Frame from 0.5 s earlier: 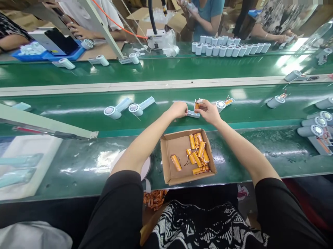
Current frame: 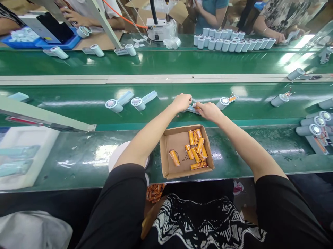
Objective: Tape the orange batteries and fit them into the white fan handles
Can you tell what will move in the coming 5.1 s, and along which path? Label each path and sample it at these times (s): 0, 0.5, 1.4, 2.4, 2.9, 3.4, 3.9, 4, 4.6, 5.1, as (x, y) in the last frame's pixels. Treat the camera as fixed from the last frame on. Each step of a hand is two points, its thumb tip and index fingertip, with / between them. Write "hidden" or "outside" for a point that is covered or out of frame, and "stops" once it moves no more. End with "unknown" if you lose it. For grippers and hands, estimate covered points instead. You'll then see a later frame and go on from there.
white tape roll: (121, 156) (121, 156) (128, 153) (140, 161) (156, 161) (162, 161) (129, 167) (131, 169) (144, 169) (144, 169)
orange battery: (196, 107) (198, 110) (242, 115) stops
orange battery: (174, 158) (174, 158) (174, 158) (177, 154) (187, 159) (211, 155) (216, 158) (205, 166) (209, 168) (230, 160)
white fan handle: (191, 107) (193, 108) (234, 114) stops
white fan handle: (143, 102) (143, 102) (143, 102) (143, 102) (143, 102) (143, 102) (143, 102) (143, 102) (143, 102) (185, 98)
left hand: (189, 103)/(190, 104) (192, 103)/(194, 103) (134, 174)/(129, 158) (141, 177)/(142, 168) (147, 175)/(161, 167) (174, 176)/(173, 167) (140, 181)/(134, 165) (143, 182)/(137, 165) (211, 173)/(204, 175) (188, 101)/(183, 99)
right hand: (197, 111)/(195, 107) (197, 112)/(195, 110) (178, 185)/(172, 165) (174, 160)/(172, 155) (181, 168)/(187, 166) (204, 157)/(204, 145) (211, 159)/(210, 151) (200, 171)/(199, 165) (207, 175)/(201, 169) (225, 165)/(223, 151)

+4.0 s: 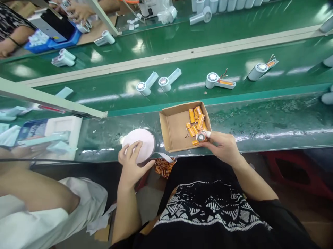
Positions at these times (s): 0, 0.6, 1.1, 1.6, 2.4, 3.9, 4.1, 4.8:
white tape roll: (138, 145) (145, 141) (145, 141) (145, 141) (145, 141) (96, 144) (108, 142) (148, 135)
orange battery: (202, 138) (203, 138) (223, 130) (208, 79) hidden (217, 82) stops
orange battery: hidden hidden hidden hidden (190, 130) (190, 130) (187, 130) (172, 134)
white fan handle: (169, 81) (169, 81) (181, 74) (188, 86) (193, 83) (208, 80) stops
left hand: (150, 156)/(144, 142) (205, 141)/(200, 145) (187, 77)/(181, 77) (182, 88)/(183, 89) (189, 79)/(190, 77) (141, 157)/(134, 146) unknown
right hand: (198, 143)/(197, 138) (205, 146)/(200, 141) (221, 134)/(222, 122) (200, 78)/(202, 68) (189, 90)/(190, 86) (173, 167)/(174, 157) (187, 134)/(186, 127) (176, 143)/(170, 130)

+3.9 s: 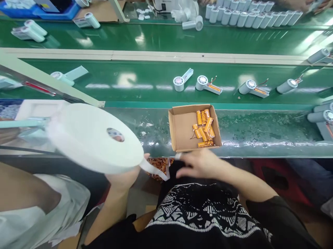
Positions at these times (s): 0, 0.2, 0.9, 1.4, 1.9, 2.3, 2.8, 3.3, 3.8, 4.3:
white tape roll: (99, 137) (114, 136) (159, 133) (168, 126) (136, 138) (128, 136) stops
orange battery: (197, 131) (196, 132) (192, 136) (226, 127) outside (317, 128) (303, 113) (222, 79) (224, 81) (228, 86)
white fan handle: (182, 81) (182, 81) (182, 81) (182, 81) (182, 81) (196, 82) (198, 91) (204, 95) (205, 92) (207, 88)
right hand: (178, 169)/(179, 159) (192, 136)/(192, 129) (192, 144)/(186, 130) (207, 128)/(206, 115) (328, 98)/outside (304, 126)/(300, 125) (272, 120)/(285, 113) (213, 91)/(215, 88) (206, 96)/(207, 94) (231, 105)/(229, 109)

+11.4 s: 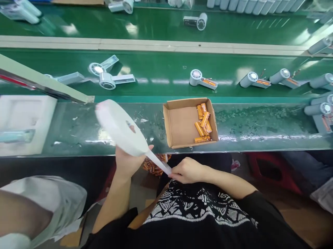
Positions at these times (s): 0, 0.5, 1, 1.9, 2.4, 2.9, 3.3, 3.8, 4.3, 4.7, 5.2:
white tape roll: (122, 129) (132, 130) (143, 131) (168, 129) (174, 132) (173, 132) (169, 131) (180, 126) (143, 125) stops
orange battery: (199, 129) (198, 127) (200, 126) (210, 123) (207, 123) (205, 126) (205, 128) (221, 116) (287, 79) (266, 112) (273, 145)
white fan handle: (113, 81) (113, 81) (113, 81) (113, 81) (113, 81) (113, 81) (113, 81) (113, 81) (113, 81) (113, 81) (175, 70)
right hand: (169, 179)/(175, 181) (201, 137)/(199, 139) (198, 126)/(192, 120) (211, 135)/(218, 130) (206, 135)/(211, 131) (208, 143)/(207, 152) (206, 141)/(208, 127) (214, 121)/(214, 110) (279, 84)/(289, 69) (262, 117)/(277, 109) (266, 144)/(281, 143)

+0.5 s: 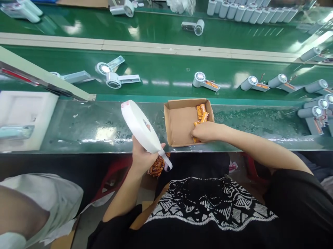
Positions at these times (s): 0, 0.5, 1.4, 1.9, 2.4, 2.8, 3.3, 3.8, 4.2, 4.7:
white tape roll: (134, 127) (145, 128) (169, 127) (175, 130) (174, 129) (171, 127) (182, 121) (146, 122) stops
orange battery: (197, 127) (199, 125) (209, 121) (206, 121) (204, 125) (204, 126) (219, 115) (278, 83) (261, 114) (268, 145)
white fan handle: (120, 80) (120, 80) (120, 80) (120, 80) (120, 80) (120, 80) (120, 80) (120, 80) (120, 80) (179, 71)
right hand: (200, 137)/(198, 139) (197, 125)/(192, 120) (210, 133)/(217, 129) (205, 133)/(210, 129) (206, 141)/(206, 149) (205, 138)/(207, 125) (213, 120)/(213, 110) (271, 87)/(280, 74) (257, 118)/(271, 111) (261, 144)/(276, 143)

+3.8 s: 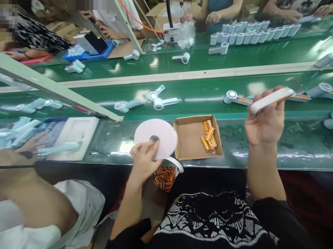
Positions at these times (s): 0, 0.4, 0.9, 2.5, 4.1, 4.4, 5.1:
white tape roll: (156, 138) (154, 138) (154, 138) (154, 138) (132, 139) (160, 140) (179, 142)
orange battery: (272, 101) (266, 128) (282, 163) hidden (219, 100) stops
orange battery: hidden hidden hidden (205, 143) (205, 143) (205, 144) (209, 138)
white fan handle: (163, 103) (163, 103) (189, 91) (205, 96) (216, 102) stops
left hand: (164, 157)/(163, 145) (163, 118)/(164, 114) (179, 100)/(180, 98) (203, 92)/(204, 93) (157, 156)/(143, 146) (170, 157)/(162, 144) (169, 155)/(180, 147)
right hand: (265, 105)/(274, 93) (262, 133)/(277, 125) (275, 161)/(293, 160) (205, 103)/(204, 101) (187, 168)/(184, 164) (201, 138)/(207, 136) (218, 145)/(211, 136)

